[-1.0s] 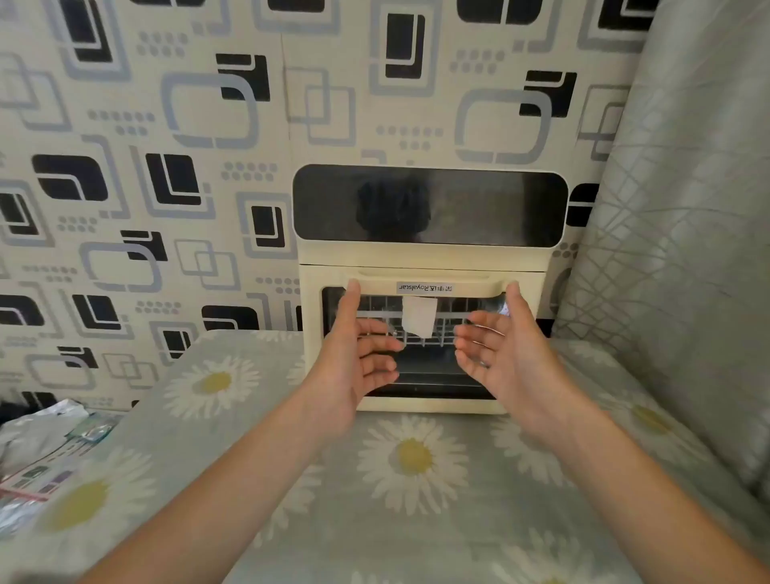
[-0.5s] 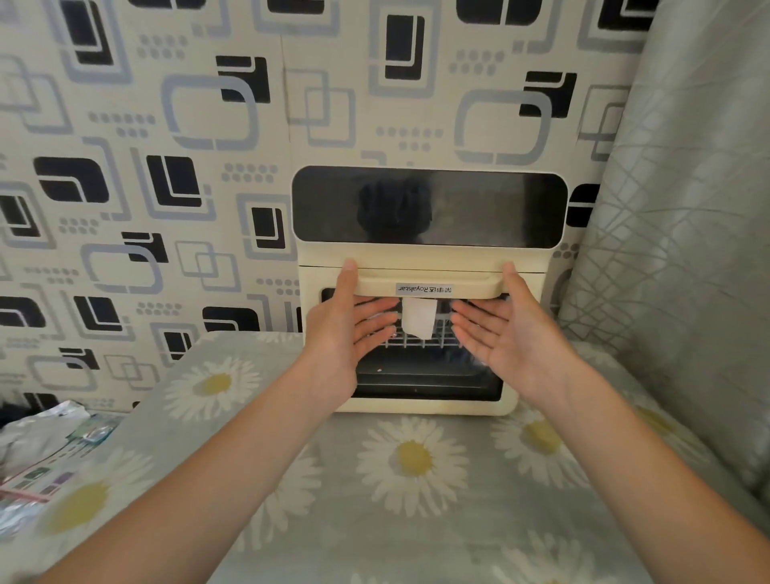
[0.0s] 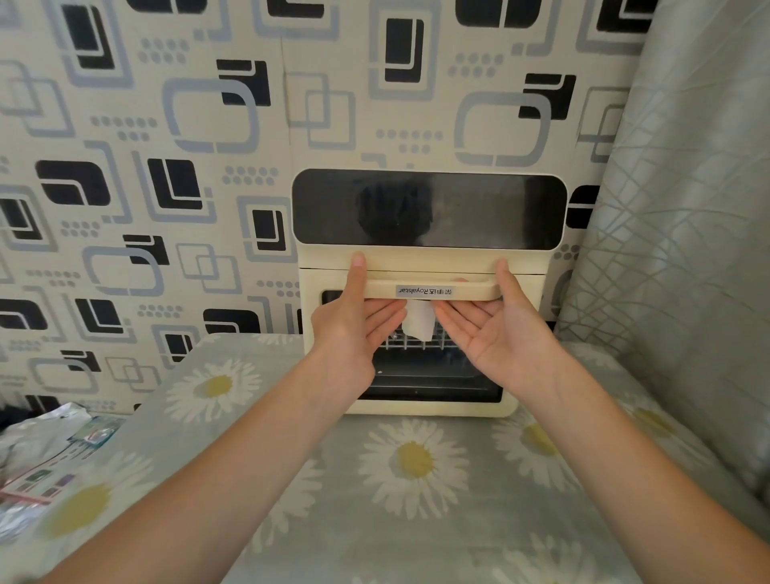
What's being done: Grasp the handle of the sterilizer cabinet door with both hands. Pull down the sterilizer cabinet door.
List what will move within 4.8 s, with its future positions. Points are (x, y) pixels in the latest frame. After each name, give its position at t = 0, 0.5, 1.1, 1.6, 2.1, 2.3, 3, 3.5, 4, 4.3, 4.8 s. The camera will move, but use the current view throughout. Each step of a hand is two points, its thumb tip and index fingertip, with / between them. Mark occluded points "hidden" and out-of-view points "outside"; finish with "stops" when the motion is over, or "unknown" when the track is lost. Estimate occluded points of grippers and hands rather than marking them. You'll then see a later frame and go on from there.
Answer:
cream cabinet door with glass window: (421, 344) (420, 345) (421, 345) (421, 348) (422, 353) (423, 356) (424, 361) (425, 370) (429, 383) (430, 393) (430, 413)
left hand: (367, 256)/(386, 281) (366, 256)/(384, 280) (365, 255)/(383, 279) (368, 260)/(380, 283) (365, 267)/(382, 294) (364, 273)/(381, 298) (364, 288)/(381, 314) (360, 307)/(382, 333) (355, 342)/(382, 365) (356, 364)/(390, 394) (362, 406)/(385, 450)
right hand: (491, 259)/(454, 284) (490, 260)/(456, 282) (488, 261)/(456, 281) (485, 265)/(459, 287) (492, 276)/(464, 295) (495, 280)/(463, 298) (499, 292)/(467, 310) (508, 310)/(467, 332) (516, 341)/(482, 379) (524, 363)/(495, 407) (527, 406)/(498, 457)

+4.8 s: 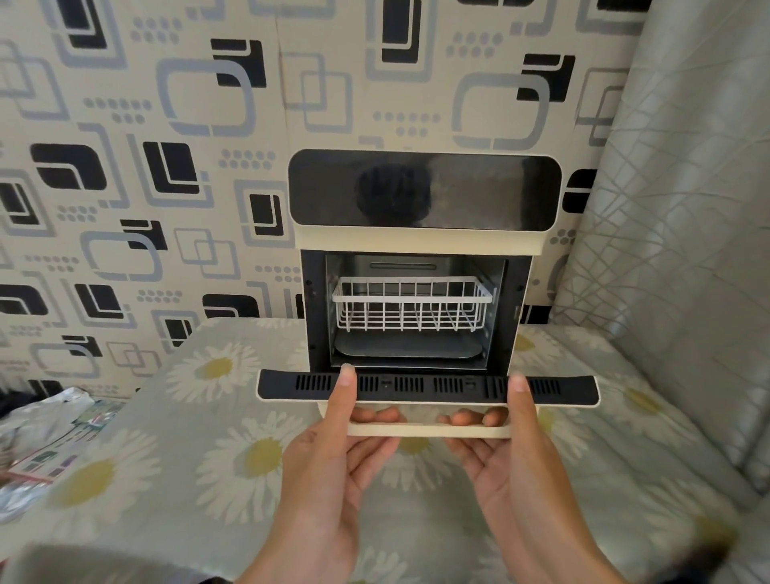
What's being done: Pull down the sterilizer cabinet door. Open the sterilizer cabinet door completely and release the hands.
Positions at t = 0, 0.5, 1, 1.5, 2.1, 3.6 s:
cream cabinet door with glass window: (423, 387) (418, 404) (417, 419) (418, 436) (417, 447) (417, 451)
left hand: (358, 379)/(380, 422) (359, 428)/(378, 459) (365, 463)/(382, 463) (367, 497)/(380, 501) (365, 499)/(371, 527) (356, 499)/(340, 527)
right hand: (517, 378)/(488, 427) (515, 420)/(486, 463) (513, 445)/(469, 448) (501, 462)/(474, 480) (495, 491)/(483, 509) (491, 503)/(483, 521)

